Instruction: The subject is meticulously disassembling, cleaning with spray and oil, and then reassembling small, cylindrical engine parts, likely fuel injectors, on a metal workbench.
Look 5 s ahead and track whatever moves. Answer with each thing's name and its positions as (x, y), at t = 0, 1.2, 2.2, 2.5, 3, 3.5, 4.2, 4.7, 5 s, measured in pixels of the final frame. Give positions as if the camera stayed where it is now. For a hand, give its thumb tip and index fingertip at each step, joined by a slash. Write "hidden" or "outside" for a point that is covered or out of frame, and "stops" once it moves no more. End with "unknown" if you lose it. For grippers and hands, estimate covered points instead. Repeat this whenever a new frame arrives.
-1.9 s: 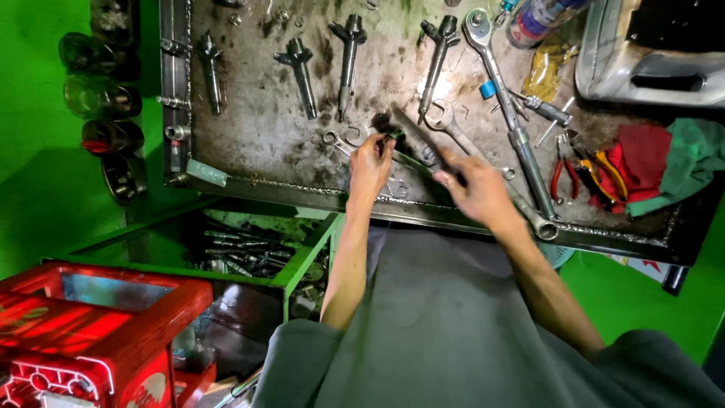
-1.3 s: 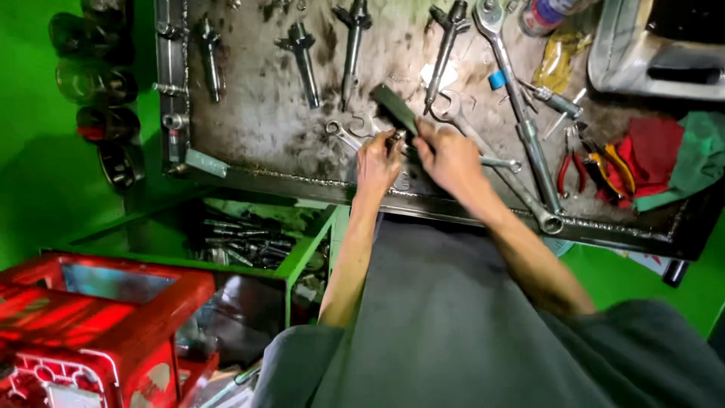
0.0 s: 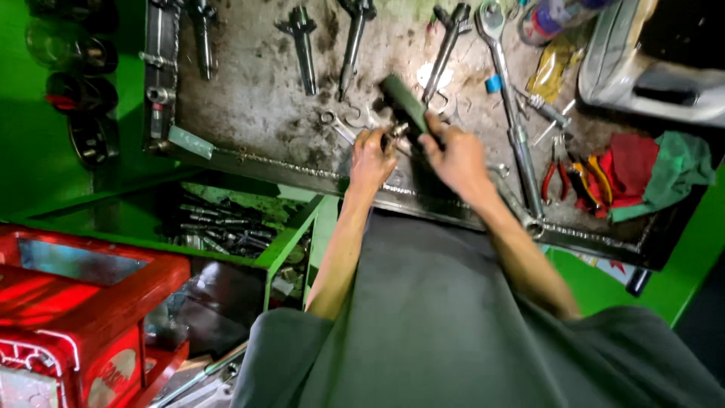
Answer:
flat dark metal file: (412, 110) (412, 106) (425, 143) (429, 143) (411, 110) (422, 140) (418, 130) (432, 161) (451, 147)
left hand: (394, 144)/(388, 132) (404, 148)/(403, 132) (412, 145)/(400, 134) (409, 141)/(399, 132) (408, 142)/(400, 133) (402, 136)/(399, 132) (406, 134)/(400, 127) (403, 140)/(399, 135) (398, 136)/(397, 133)
right hand: (421, 139)/(423, 117) (422, 140)/(425, 115) (438, 172)/(438, 152) (442, 170)/(444, 153) (426, 139)/(424, 117) (430, 166)/(432, 144) (424, 155)/(427, 140) (438, 189)/(443, 182) (457, 176)/(465, 156)

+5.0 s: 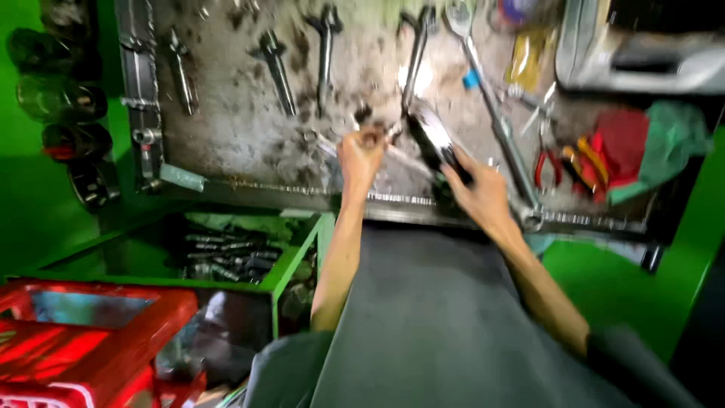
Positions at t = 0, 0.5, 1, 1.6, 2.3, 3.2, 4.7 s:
flat dark metal file: (438, 142) (421, 130) (444, 125) (432, 132) (419, 138) stops
small cylindrical injector part: (383, 136) (380, 136) (381, 131) (425, 121) outside outside (716, 2)
left hand: (384, 138)/(383, 134) (392, 135)/(387, 130) (388, 138)/(381, 123) (415, 125)/(405, 111) (619, 39)/(620, 15) (670, 19)/outside outside
right hand: (448, 170)/(453, 149) (432, 160)/(431, 136) (451, 159)/(455, 130) (424, 140)/(436, 109) outside outside (686, 25)/outside

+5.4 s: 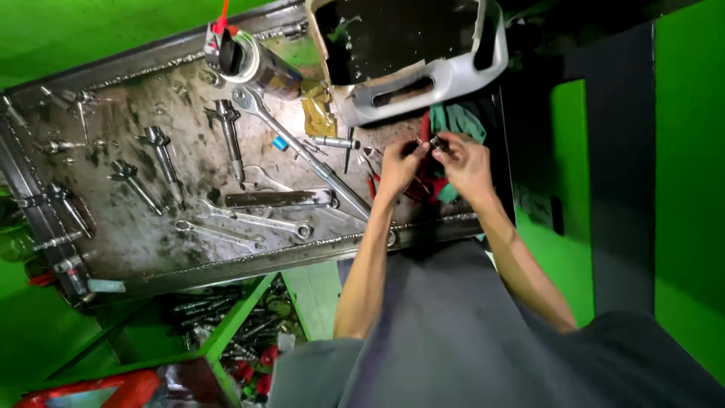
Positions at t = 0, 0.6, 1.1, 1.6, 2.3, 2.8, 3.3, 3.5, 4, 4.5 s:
left hand: (432, 146)/(425, 144) (430, 142)/(422, 147) (425, 152)/(414, 133) (435, 141)/(422, 131) (422, 160)/(414, 128) (436, 136)/(416, 128) (433, 139)/(416, 132) (439, 136)/(416, 136) (419, 135)/(410, 127) (435, 151)/(424, 142)
right hand: (434, 154)/(439, 135) (440, 166)/(438, 143) (426, 153)/(441, 138) (430, 157)/(432, 145) (423, 157)/(432, 147) (431, 166)/(432, 153) (427, 159)/(430, 149) (430, 161)/(433, 152) (424, 159)/(433, 147) (436, 152)/(436, 146)

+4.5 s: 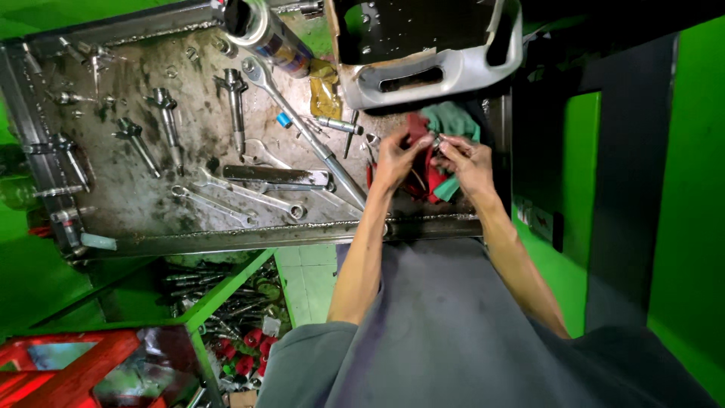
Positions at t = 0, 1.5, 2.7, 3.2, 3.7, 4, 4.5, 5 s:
small cylindrical injector part: (438, 143) (347, 168) (142, 170) (105, 156) (168, 138) (270, 113) (363, 73) (356, 85)
small metal washer: hidden hidden (94, 68) (163, 104) (219, 133) (301, 84) (402, 47) (385, 38)
left hand: (437, 140)/(427, 131) (366, 171)/(352, 153) (152, 175)/(137, 160) (109, 160)/(117, 144) (178, 138)/(175, 133) (284, 114)/(279, 107) (381, 69)/(374, 60) (373, 84)/(365, 69)
right hand: (439, 144)/(440, 139) (401, 149)/(417, 147) (140, 177)/(141, 165) (224, 86)/(216, 72) (238, 134)/(242, 126) (320, 98)/(325, 84) (409, 47)/(407, 43) (392, 46)/(392, 35)

